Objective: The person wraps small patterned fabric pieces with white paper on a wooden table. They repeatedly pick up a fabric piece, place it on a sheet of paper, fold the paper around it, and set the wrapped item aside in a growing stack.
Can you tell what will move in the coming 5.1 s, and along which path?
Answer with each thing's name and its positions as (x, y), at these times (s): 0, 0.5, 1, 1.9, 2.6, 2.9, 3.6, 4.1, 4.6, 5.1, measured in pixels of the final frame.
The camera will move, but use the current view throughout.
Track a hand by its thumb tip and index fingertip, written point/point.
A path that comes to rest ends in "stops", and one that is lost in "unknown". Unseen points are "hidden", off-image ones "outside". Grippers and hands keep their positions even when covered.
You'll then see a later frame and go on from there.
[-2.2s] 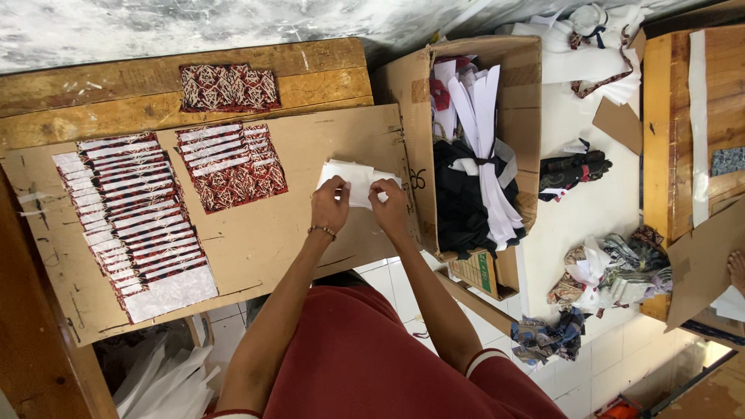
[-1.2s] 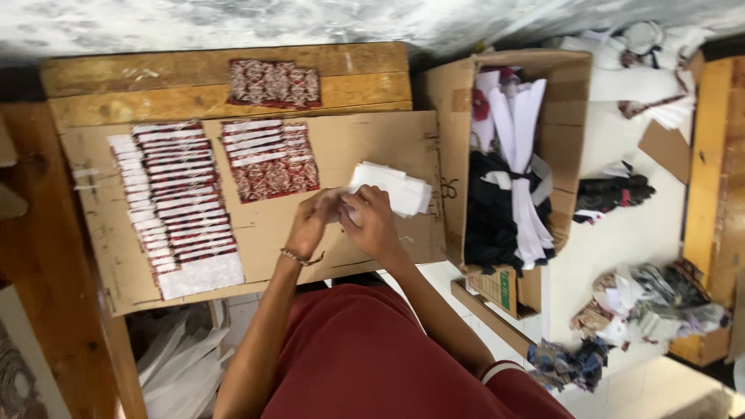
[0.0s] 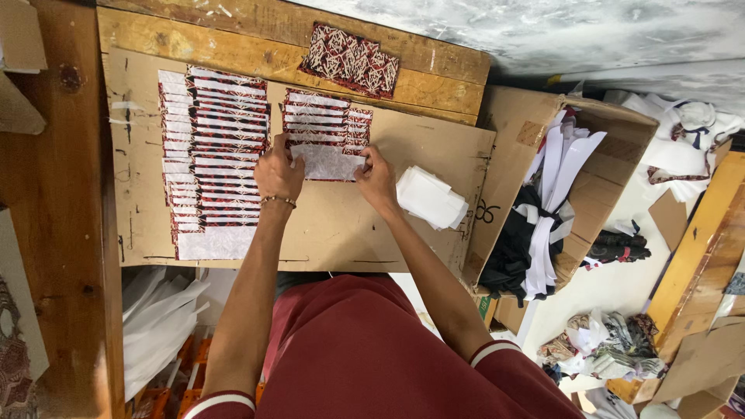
red patterned fabric piece: hidden (346, 53) (339, 54) (381, 192) (323, 173) (324, 173) (333, 177) (333, 177) (333, 177) hidden
white paper sheet: hidden hidden hidden hidden hidden hidden (427, 200) (442, 209) (356, 217) (318, 181)
left hand: (301, 157)/(286, 136) (296, 173)/(280, 153) (283, 168)/(270, 151) (380, 197)/(381, 182) (293, 171)/(284, 156) (293, 169)/(282, 154) (329, 212)/(321, 197) (419, 228)/(404, 206) (346, 206)/(357, 198) (292, 173)/(288, 159)
right hand: (357, 169)/(362, 155) (356, 88)/(359, 72) (351, 60)/(347, 57) (374, 204)/(377, 175) (353, 179)/(357, 167) (361, 179)/(367, 159) (427, 206)/(428, 202) (459, 225)/(465, 219) (371, 215)/(379, 186) (343, 181)/(345, 172)

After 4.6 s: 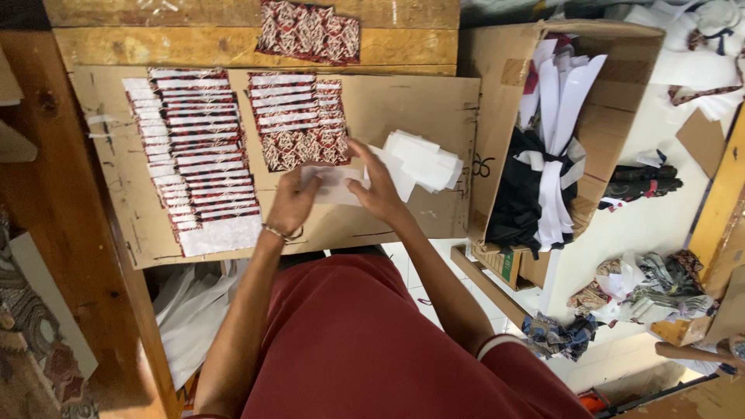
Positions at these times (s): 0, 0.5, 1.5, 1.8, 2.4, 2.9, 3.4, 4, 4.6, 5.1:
white paper sheet: (333, 185) (297, 156) (302, 146) (302, 146) (302, 146) (302, 146) (302, 146) (302, 146) (302, 146) hidden
white paper sheet: (393, 173) (393, 173) (369, 170) (421, 167) (404, 159) hidden hidden hidden hidden hidden
red patterned fabric piece: hidden hidden hidden hidden hidden (289, 15) (294, 18) (308, 60) (313, 177) (306, 152)
left hand: (320, 176)/(331, 166) (268, 152)/(260, 138) (268, 145)/(247, 129) (305, 171)/(293, 153) (300, 187)/(287, 171) (262, 172)/(247, 159) (244, 143)/(234, 132) (318, 61)/(306, 46) (280, 168)/(276, 160) (278, 154)/(261, 135)
right hand: (346, 181)/(349, 149) (323, 152)/(323, 142) (374, 172)/(378, 168) (438, 169)/(437, 164) (417, 130)/(420, 113) (295, 30)/(288, 0) (308, 23)/(306, 20) (324, 75)/(321, 59) (333, 179)/(332, 167) (338, 158)/(345, 131)

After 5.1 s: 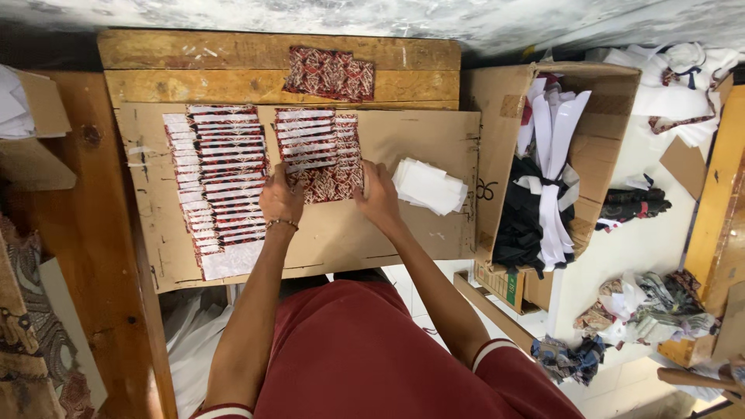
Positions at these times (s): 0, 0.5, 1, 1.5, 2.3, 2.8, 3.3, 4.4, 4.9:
white paper sheet: hidden (421, 189) (421, 189) (419, 190) (364, 222) (321, 191) (322, 183) (321, 190) (321, 190)
white paper sheet: hidden hidden hidden hidden (383, 238) (375, 231) (375, 231) (392, 204) (430, 196)
left hand: (300, 185)/(285, 167) (324, 223)/(310, 205) (354, 235)/(343, 217) (382, 239)/(367, 224) (355, 227)/(363, 221) (292, 200)/(283, 193) (295, 191)/(276, 178) (398, 208)/(395, 204) (363, 222)/(352, 222)
right hand: (358, 187)/(365, 163) (423, 197)/(427, 190) (428, 199)/(429, 194) (441, 201)/(444, 198) (383, 238)/(375, 226) (349, 192)/(350, 179) (361, 186)/(362, 169) (397, 239)/(408, 210) (440, 200)/(440, 181)

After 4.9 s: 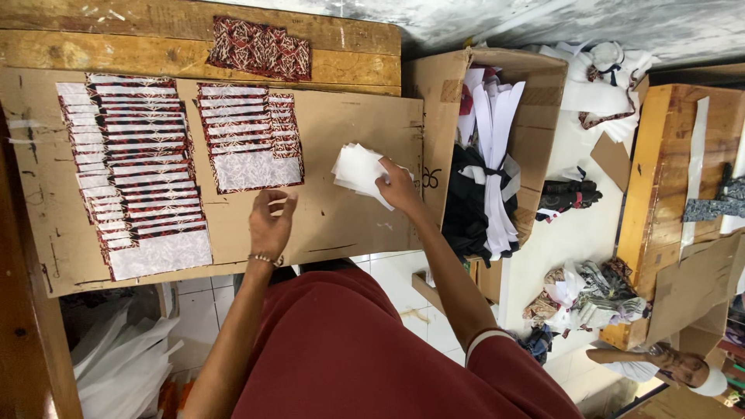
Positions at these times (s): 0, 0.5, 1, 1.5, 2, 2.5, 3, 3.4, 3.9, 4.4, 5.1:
white paper sheet: (369, 176) (350, 170) hidden hidden hidden hidden hidden hidden hidden hidden hidden
red patterned fabric piece: hidden hidden (241, 55) (242, 33) (287, 169) (276, 205) (255, 171) (257, 177) (257, 177) (257, 177) hidden
white paper sheet: hidden hidden hidden hidden hidden hidden hidden (366, 172) (375, 174) (304, 209) (251, 176)
left hand: (294, 196)/(283, 198) (267, 197)/(255, 194) (180, 318)/(233, 274) (151, 201)/(204, 173) (292, 160)/(290, 159) (252, 200)/(248, 195) (213, 166)/(203, 157) (269, 207)/(257, 189) (309, 216)/(295, 195) (302, 205)/(303, 199) (218, 177)/(210, 165)
right hand: (379, 179)/(378, 161) (339, 128)/(337, 102) (248, 62)/(235, 33) (264, 34)/(260, 29) (304, 183)/(302, 169) (300, 209)/(300, 197) (289, 169)/(294, 157) (365, 182)/(370, 172) (388, 176)/(390, 171) (316, 215)/(319, 197) (281, 179)/(282, 167)

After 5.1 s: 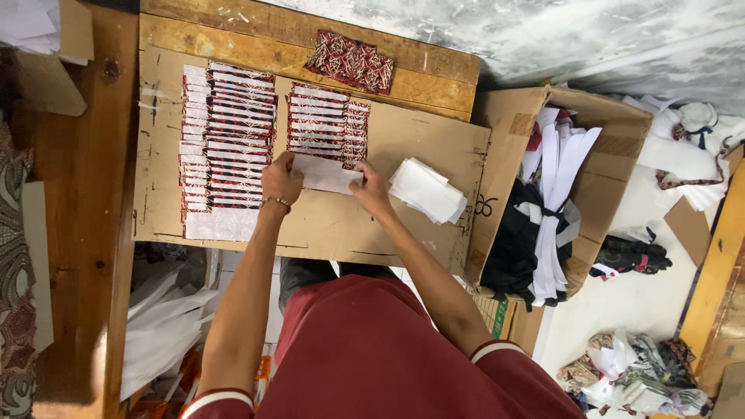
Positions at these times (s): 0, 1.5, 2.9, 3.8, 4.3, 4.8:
red patterned fabric piece: hidden (337, 48) (352, 56) (401, 139) (320, 205) (319, 181)
left hand: (298, 171)/(294, 159) (307, 174)/(295, 163) (320, 185)/(312, 176) (383, 132)/(385, 133) (299, 196)/(286, 186) (297, 173)/(282, 159)
right hand: (351, 183)/(354, 172) (356, 64)/(351, 60) (361, 60)/(356, 52) (405, 145)/(408, 112) (343, 208)/(346, 196) (354, 184)/(358, 165)

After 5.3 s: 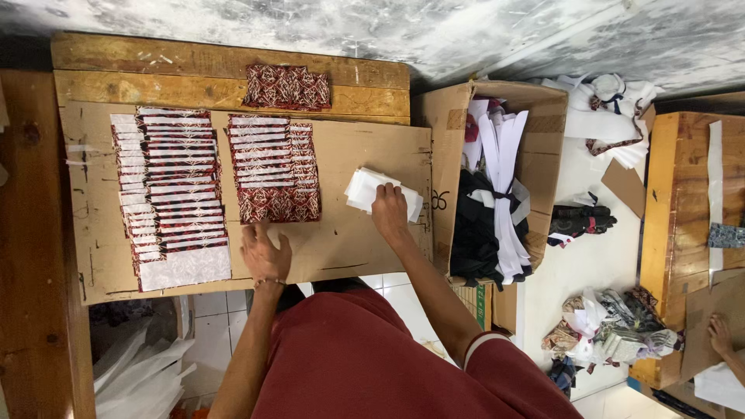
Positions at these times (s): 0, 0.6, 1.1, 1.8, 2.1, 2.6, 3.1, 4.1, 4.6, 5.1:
white paper sheet: (380, 193) (377, 190) (301, 220) (275, 202) (275, 204) (270, 196) (270, 196) (270, 196) (270, 196) hidden
red patterned fabric piece: hidden hidden hidden hidden hidden (272, 73) (270, 77) (330, 193) (269, 224) (267, 210)
left hand: (279, 235)/(266, 222) (319, 219)/(304, 208) (293, 217)/(300, 213) (245, 202)/(235, 191) (246, 203)/(230, 192) (267, 233)/(247, 223) (253, 223)/(236, 216) (336, 208)/(336, 200) (240, 220)/(230, 219) (241, 210)/(216, 194)
right hand: (384, 199)/(382, 190) (394, 192)/(398, 189) (321, 219)/(315, 196) (301, 203)/(301, 187) (309, 201)/(309, 182) (286, 89)/(284, 67) (287, 76)/(283, 76) (333, 210)/(328, 170) (299, 223)/(300, 213) (304, 207)/(304, 188)

